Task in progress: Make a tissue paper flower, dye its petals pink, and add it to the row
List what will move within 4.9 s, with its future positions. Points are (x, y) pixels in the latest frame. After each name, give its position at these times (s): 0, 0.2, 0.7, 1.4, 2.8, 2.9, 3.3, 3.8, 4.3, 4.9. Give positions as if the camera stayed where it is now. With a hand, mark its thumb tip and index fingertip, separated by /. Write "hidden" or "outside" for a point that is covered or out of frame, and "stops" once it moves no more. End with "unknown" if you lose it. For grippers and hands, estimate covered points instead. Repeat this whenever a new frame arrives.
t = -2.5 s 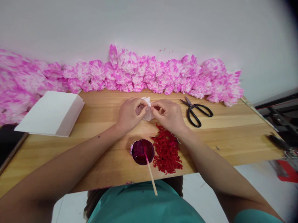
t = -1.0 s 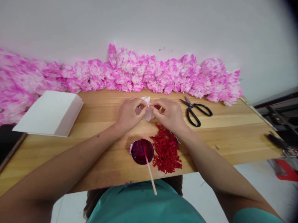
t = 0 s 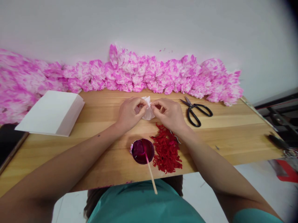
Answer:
right hand: (154, 107)/(150, 109) (153, 107)/(150, 109) (153, 107)/(150, 108) (152, 106)/(151, 104) (151, 103)/(152, 104) (151, 104)/(151, 104) (155, 101)/(155, 104) (152, 103)/(151, 106) stops

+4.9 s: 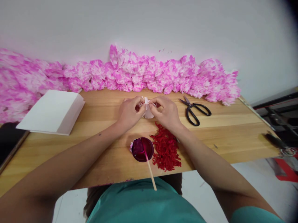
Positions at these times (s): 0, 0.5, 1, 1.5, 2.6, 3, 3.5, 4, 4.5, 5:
white tissue paper flower: (148, 108) (147, 107) (147, 107) (147, 108) (149, 102) (150, 100) (146, 95) (148, 99) (143, 91) (146, 96)
left hand: (145, 105)/(144, 106) (145, 106)/(145, 107) (145, 105)/(144, 106) (145, 105)/(145, 108) (146, 102)/(142, 110) (147, 105)/(146, 108) (145, 102)/(145, 101) (149, 105)/(147, 104) (141, 97)/(142, 97) (147, 101)/(148, 105)
right hand: (151, 105)/(149, 105) (149, 105)/(149, 106) (151, 104)/(149, 106) (150, 103)/(148, 103) (153, 97)/(153, 101) (164, 91)/(159, 91) (155, 103)/(155, 104) (156, 97)/(156, 101) (158, 98)/(158, 104) (152, 102)/(153, 106)

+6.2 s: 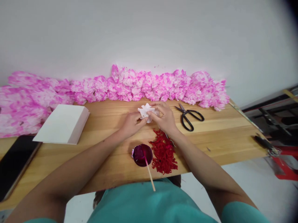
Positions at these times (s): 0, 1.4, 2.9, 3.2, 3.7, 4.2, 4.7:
left hand: (148, 118)/(145, 123) (143, 112)/(141, 121) (146, 116)/(145, 122) (146, 117)/(146, 120) (144, 114)/(144, 116) (144, 116)/(144, 117) (144, 115)/(143, 119)
right hand: (149, 111)/(150, 110) (152, 111)/(150, 111) (148, 112)/(147, 110) (148, 112)/(147, 112) (163, 100)/(154, 105) (153, 107)/(150, 106) (151, 110)/(152, 110)

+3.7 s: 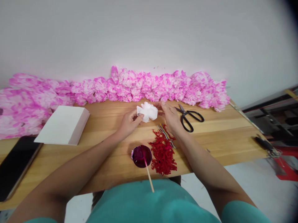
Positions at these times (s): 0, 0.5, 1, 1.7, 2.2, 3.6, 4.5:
left hand: (143, 115)/(143, 117) (143, 117)/(144, 118) (144, 116)/(143, 119) (146, 112)/(144, 121) (139, 107)/(138, 113) (142, 115)/(141, 117) (145, 117)/(145, 116)
right hand: (162, 101)/(154, 106) (152, 108)/(150, 107) (150, 111)/(151, 111) (153, 109)/(154, 108) (154, 108)/(154, 108) (155, 107)/(155, 107) (149, 113)/(146, 109)

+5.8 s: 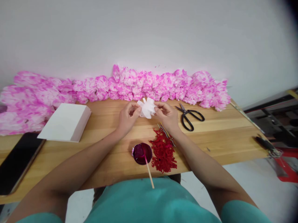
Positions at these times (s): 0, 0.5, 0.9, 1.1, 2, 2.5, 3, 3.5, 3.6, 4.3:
white tissue paper flower: (147, 108) (145, 109) (147, 111) (147, 111) (149, 108) (154, 105) (151, 103) (151, 103) (149, 103) (145, 104)
left hand: (142, 108)/(139, 109) (140, 111)/(141, 113) (144, 113)/(144, 117) (142, 110)/(139, 118) (147, 114)/(143, 118) (141, 109)/(139, 114) (149, 117)/(146, 115) (137, 108)/(138, 111) (142, 112)/(143, 114) (142, 113)/(143, 114)
right hand: (155, 108)/(152, 104) (153, 111)/(153, 106) (148, 112)/(150, 110) (150, 112)/(150, 112) (155, 108)/(157, 109) (160, 103)/(160, 104) (157, 104)/(157, 104) (157, 105)/(156, 104) (156, 105)/(155, 105) (150, 110)/(149, 106)

